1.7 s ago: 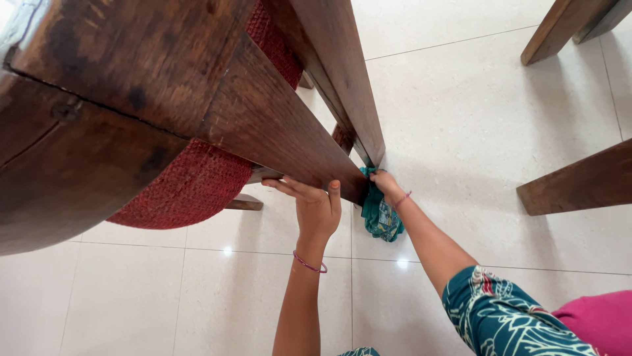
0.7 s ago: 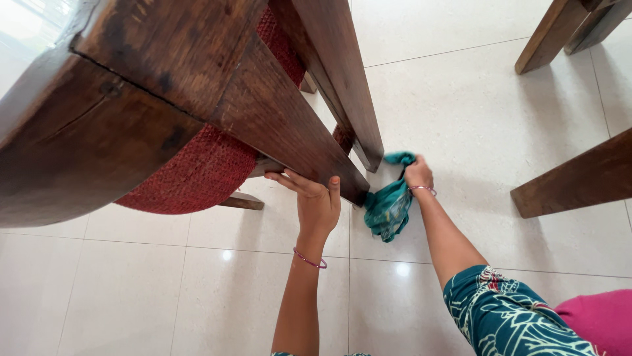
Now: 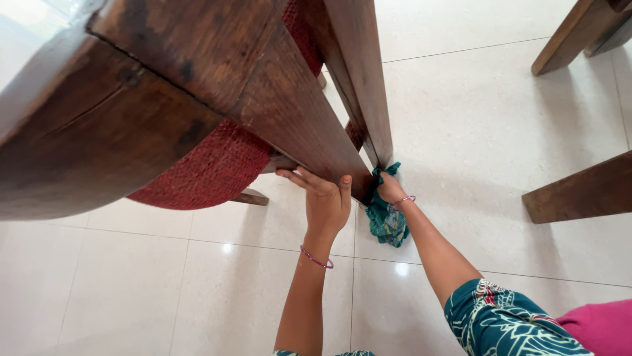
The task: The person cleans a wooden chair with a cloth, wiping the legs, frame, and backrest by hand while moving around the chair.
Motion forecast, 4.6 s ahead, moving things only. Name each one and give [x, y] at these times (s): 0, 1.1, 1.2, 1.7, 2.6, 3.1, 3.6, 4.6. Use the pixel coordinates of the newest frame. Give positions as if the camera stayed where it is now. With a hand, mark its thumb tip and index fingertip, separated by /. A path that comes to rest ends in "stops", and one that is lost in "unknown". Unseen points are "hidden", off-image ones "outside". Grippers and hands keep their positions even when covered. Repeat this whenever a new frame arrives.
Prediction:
teal patterned cloth: [387, 216] [302, 70] [274, 72] [359, 149] [361, 141] [339, 122] [276, 47] [356, 101]
left hand: [348, 177]/[292, 168] [345, 173]/[291, 162] [342, 175]/[290, 163] [349, 186]/[296, 160] [348, 179]/[310, 154] [349, 177]/[328, 155] [374, 180]/[318, 169] [375, 190]/[312, 169]
right hand: [381, 185]/[376, 174] [302, 115]/[286, 65] [271, 127]/[251, 74] [338, 148]/[346, 118] [355, 131]/[354, 109] [290, 156]/[310, 113] [248, 110]/[254, 30] outside

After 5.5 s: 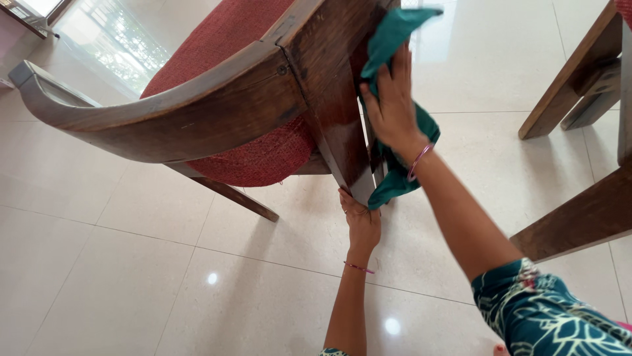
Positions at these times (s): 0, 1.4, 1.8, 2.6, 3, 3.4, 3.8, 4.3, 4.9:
teal patterned cloth: [400, 114] [366, 212] [354, 166] [367, 231] [366, 211] [354, 179] [363, 186] [404, 218] [408, 98]
left hand: [376, 202]/[337, 191] [333, 207]/[340, 211] [322, 193]/[318, 177] [377, 238]/[362, 223] [342, 199]/[354, 193] [330, 203]/[327, 189] [349, 199]/[347, 195] [390, 213]/[386, 211] [356, 187]/[331, 183]
right hand: [365, 80]/[383, 43] [383, 184]/[384, 183] [373, 165]/[363, 140] [382, 209]/[368, 216] [389, 172]/[366, 176] [381, 157]/[369, 145] [370, 178]/[378, 168] [386, 197]/[397, 191] [435, 80]/[474, 48]

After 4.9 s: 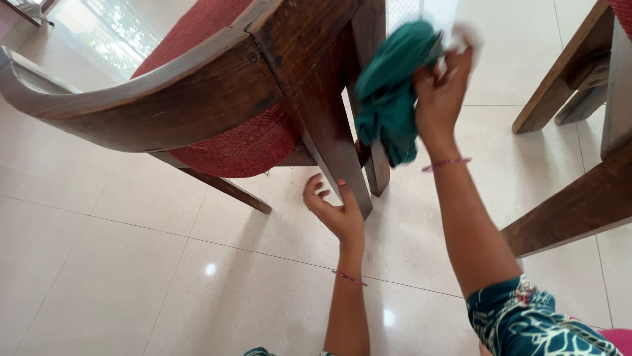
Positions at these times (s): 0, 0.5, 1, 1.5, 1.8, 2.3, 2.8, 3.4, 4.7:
teal patterned cloth: [393, 89] [372, 87] [385, 172] [380, 154] [385, 178] [390, 183] [379, 68] [377, 135] [359, 191]
left hand: [342, 180]/[316, 176] [341, 183]/[321, 172] [345, 184]/[327, 174] [344, 184]/[327, 175] [345, 190]/[326, 179] [348, 186]/[327, 174] [343, 185]/[319, 173] [336, 187]/[314, 171] [316, 190]/[322, 174]
right hand: [421, 71]/[459, 37] [356, 92]/[388, 53] [369, 179]/[387, 154] [366, 155]/[383, 127] [366, 183]/[389, 160] [370, 184]/[381, 170] [349, 85]/[376, 42] [364, 146]/[360, 126] [336, 191]/[349, 158]

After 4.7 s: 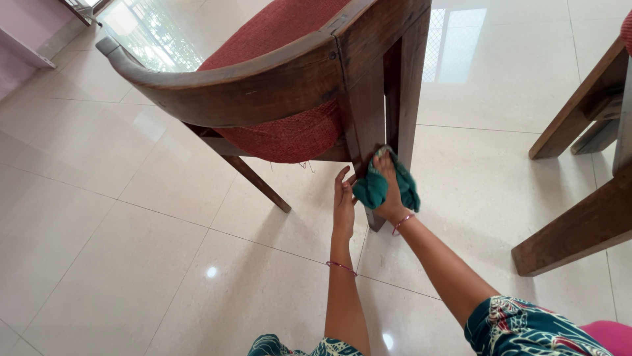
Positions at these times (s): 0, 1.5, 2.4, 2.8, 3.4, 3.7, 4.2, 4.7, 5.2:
teal patterned cloth: [383, 186] [368, 204] [345, 187] [340, 180] [246, 183] [243, 184] [344, 177] [315, 198] [364, 186]
left hand: [344, 182]/[348, 170] [364, 207]/[362, 218] [371, 194]/[349, 176] [371, 181]/[358, 157] [239, 168]/[228, 159] [256, 165]/[252, 152] [369, 183]/[360, 163] [347, 174]/[321, 158] [370, 192]/[372, 169]
right hand: [360, 185]/[375, 155] [353, 188]/[389, 150] [381, 179]/[401, 158] [385, 179]/[383, 162] [391, 171]/[388, 161] [389, 172]/[388, 160] [400, 171]/[394, 163] [391, 174]/[390, 164] [384, 177]/[387, 148]

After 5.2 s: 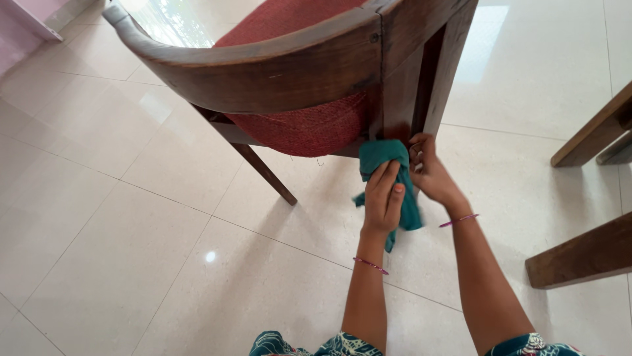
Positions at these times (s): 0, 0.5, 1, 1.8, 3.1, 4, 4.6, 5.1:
teal patterned cloth: [387, 176] [378, 189] [389, 154] [392, 223] [437, 103] [418, 181] [408, 197] [411, 202]
left hand: [395, 184]/[397, 158] [393, 182]/[395, 172] [393, 170]/[386, 153] [387, 225]/[374, 206] [432, 186]/[418, 162] [432, 209]/[423, 193] [424, 224]/[414, 206] [426, 222]/[417, 205]
right hand: [405, 168]/[412, 138] [414, 203]/[413, 197] [414, 141]/[425, 111] [404, 199]/[389, 201] [422, 45]/[472, 7] [410, 168]/[436, 146] [402, 184]/[426, 166] [403, 192]/[413, 185]

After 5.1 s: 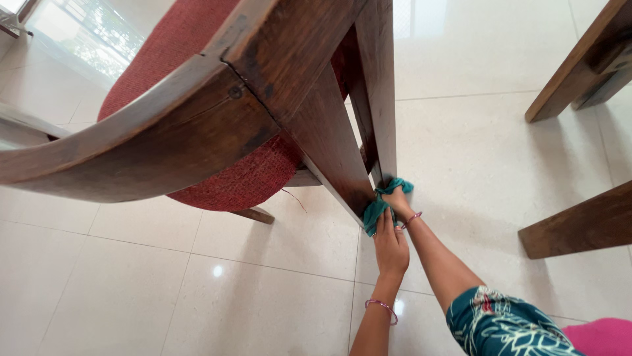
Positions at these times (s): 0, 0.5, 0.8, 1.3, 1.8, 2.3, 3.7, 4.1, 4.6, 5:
teal patterned cloth: [383, 203] [370, 152] [366, 140] [346, 170] [272, 216] [287, 218] [274, 190] [266, 138] [289, 158] [383, 67]
wooden chair with red seat: [257, 119] [257, 119] [239, 115] [238, 116] [205, 127] [194, 138] [149, 164] stops
left hand: [397, 228]/[387, 209] [393, 195]/[375, 167] [362, 163]/[359, 150] [329, 193]/[337, 178] [249, 217]/[260, 203] [296, 235]/[298, 217] [269, 210]/[270, 183] [217, 215]/[212, 183] [218, 170]/[202, 137] [273, 24]/[226, 34]
right hand: [376, 191]/[386, 180] [373, 132]/[398, 82] [359, 115]/[386, 65] [336, 150]/[371, 111] [284, 210]/[306, 181] [301, 197]/[294, 176] [293, 174]/[305, 120] [287, 27]/outside [259, 98]/[250, 34] [388, 31]/outside

